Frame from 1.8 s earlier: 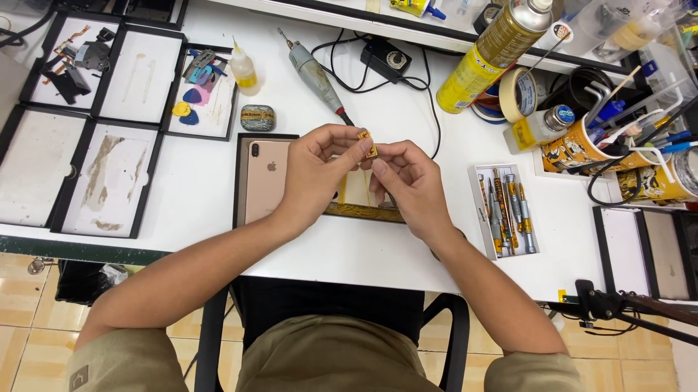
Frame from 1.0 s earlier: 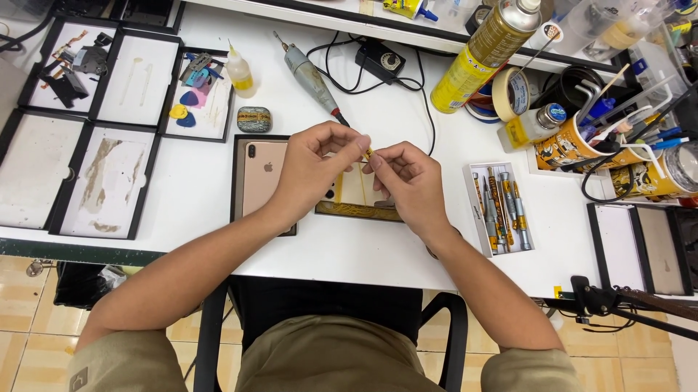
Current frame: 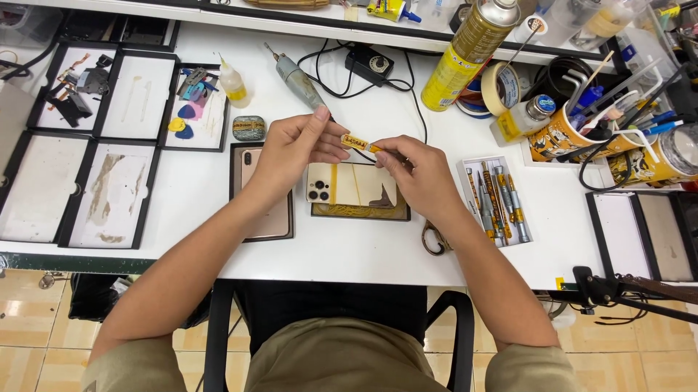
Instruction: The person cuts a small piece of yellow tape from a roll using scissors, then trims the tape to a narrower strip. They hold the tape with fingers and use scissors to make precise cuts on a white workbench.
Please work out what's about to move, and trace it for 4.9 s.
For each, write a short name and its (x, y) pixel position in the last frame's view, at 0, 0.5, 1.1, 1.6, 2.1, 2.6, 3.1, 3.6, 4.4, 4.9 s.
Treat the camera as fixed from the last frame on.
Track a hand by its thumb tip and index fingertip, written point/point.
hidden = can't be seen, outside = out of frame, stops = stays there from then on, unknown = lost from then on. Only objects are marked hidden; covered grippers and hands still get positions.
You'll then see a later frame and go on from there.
metal tweezers with yellow taped label: (382, 154) (375, 165) (377, 161) (375, 153) (368, 156) (365, 157) (365, 158) (362, 159) (358, 161) (356, 162)
left hand: (325, 109)/(346, 132) (349, 161)/(354, 157) (348, 135)/(347, 118) (339, 133)/(340, 127) (349, 140)/(338, 128) (349, 140)/(334, 119) (349, 140)/(336, 120) (348, 135)/(344, 127) (352, 142)/(346, 137) (353, 144)/(346, 145)
right hand: (380, 151)/(373, 146) (374, 165)/(365, 161) (376, 167)/(365, 158) (373, 158)/(366, 149) (370, 162)/(361, 151) (369, 163)/(359, 154) (367, 162)/(359, 154) (365, 165)/(356, 156) (359, 164)/(351, 158) (356, 166)/(348, 159)

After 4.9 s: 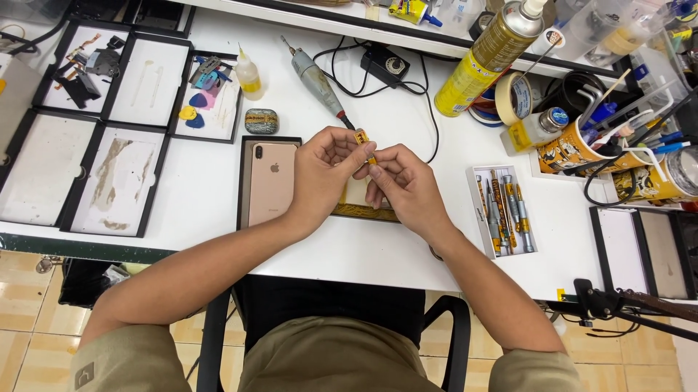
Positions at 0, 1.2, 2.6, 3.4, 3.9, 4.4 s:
metal tweezers with yellow taped label: (373, 163) (392, 162) (395, 163) (400, 164) (397, 167) (395, 168)
left hand: (373, 145)/(365, 145) (372, 160)/(368, 141) (367, 156)/(368, 152) (368, 148)/(373, 142) (373, 161)/(376, 155) (373, 162)/(377, 155)
right hand: (373, 167)/(365, 160) (388, 162)/(384, 158) (396, 166)/(388, 164) (398, 167)/(391, 163) (395, 171)/(386, 167) (392, 173)/(382, 168)

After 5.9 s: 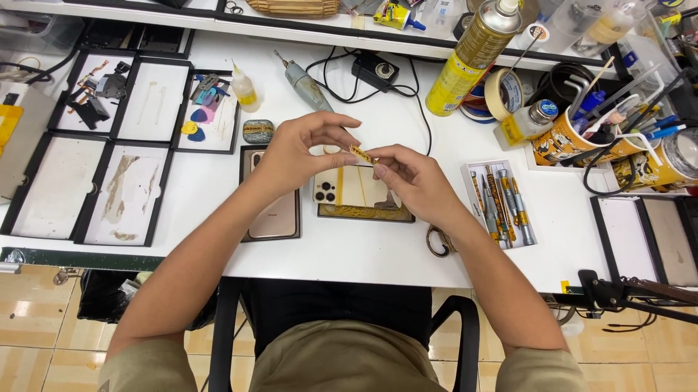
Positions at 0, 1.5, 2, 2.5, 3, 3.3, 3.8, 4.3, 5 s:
metal tweezers with yellow taped label: (381, 164) (367, 168) (373, 157) (343, 145) (335, 129) (310, 110) (327, 120) (319, 120) (321, 121)
scissors with brass handles: (434, 225) (434, 225) (434, 225) (434, 225) (434, 225) (434, 225) (449, 218) (389, 207) (388, 206)
left hand: (356, 164)/(359, 123) (366, 154)/(367, 150) (371, 167)/(372, 157) (348, 153)/(345, 137) (349, 133)/(349, 125) (321, 112)/(335, 109) (331, 123)/(339, 114) (328, 121)/(332, 132) (328, 121)/(332, 132)
right hand: (378, 166)/(367, 153) (362, 178)/(367, 170) (377, 155)/(374, 145) (384, 149)/(383, 151) (376, 155)/(375, 163) (446, 212)/(446, 198) (450, 234)/(454, 214) (385, 238)/(380, 207) (378, 231)/(376, 202)

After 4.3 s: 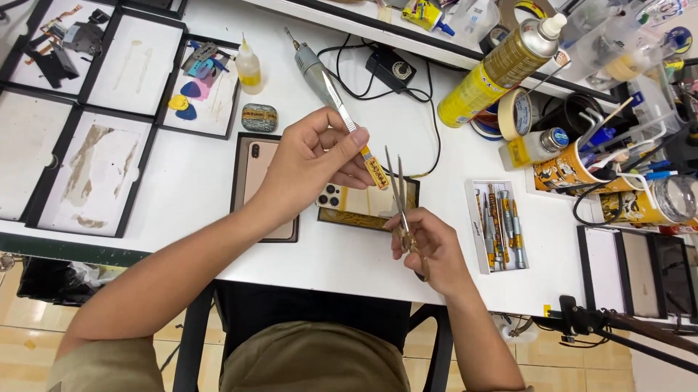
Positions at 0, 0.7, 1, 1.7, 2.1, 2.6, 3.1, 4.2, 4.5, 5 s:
right hand: (401, 262)/(391, 223) (390, 250)/(388, 217) (389, 249)/(387, 217) (385, 248)/(385, 218) stops

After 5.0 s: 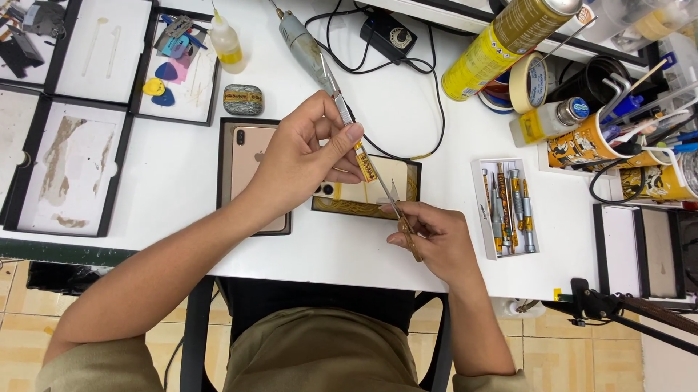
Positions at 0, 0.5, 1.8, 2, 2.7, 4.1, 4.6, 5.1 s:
metal tweezers with yellow taped label: (347, 120) (352, 121) (351, 113) (351, 114) (350, 115) (361, 134) (357, 136) (356, 129)
scissors with brass handles: (398, 213) (400, 210) (403, 204) (402, 203) (400, 202) (431, 197) (450, 142) (438, 150)
left hand: (356, 127)/(350, 133) (362, 131)/(356, 134) (362, 124)/(355, 125) (362, 124)/(354, 126) (359, 124)/(352, 125) (366, 124)/(355, 130) (372, 134)/(360, 134) (361, 123)/(342, 116)
right hand: (383, 242)/(386, 212) (388, 239)/(389, 209) (394, 231)/(405, 202) (393, 230)/(403, 202) (393, 229)/(403, 201) (413, 216)/(419, 192) (409, 171)/(427, 129) (420, 160)/(448, 133)

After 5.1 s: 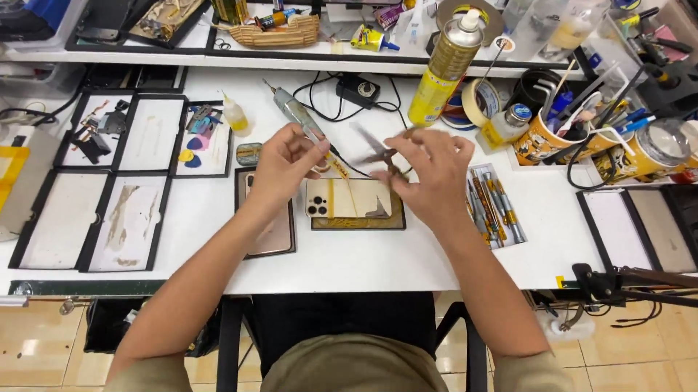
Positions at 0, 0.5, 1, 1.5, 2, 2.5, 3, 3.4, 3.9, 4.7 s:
metal tweezers with yellow taped label: (325, 151) (322, 153) (341, 170) (361, 154) (379, 151) (374, 153) (389, 134) (410, 124) (409, 123) (365, 182)
scissors with brass handles: (386, 155) (397, 155) (382, 168) (373, 169) (381, 169) (421, 145) (439, 137) (458, 135) (457, 135) (408, 164)
left hand: (327, 146)/(314, 144) (337, 153)/(325, 151) (356, 178)/(347, 170) (354, 176)/(320, 89) (337, 170)/(310, 115) (43, 369)/(18, 388) (127, 245)/(120, 245) (347, 186)/(347, 174) (301, 181)/(295, 178) (264, 212)/(262, 181)
right hand: (378, 166)/(386, 139) (374, 174)/(387, 145) (365, 181)/(372, 170) (405, 168)/(383, 164) (410, 148)/(396, 163) (392, 158)/(412, 150) (408, 145)/(429, 138) (427, 137)/(448, 132) (427, 138)/(447, 132) (385, 182)/(401, 172)

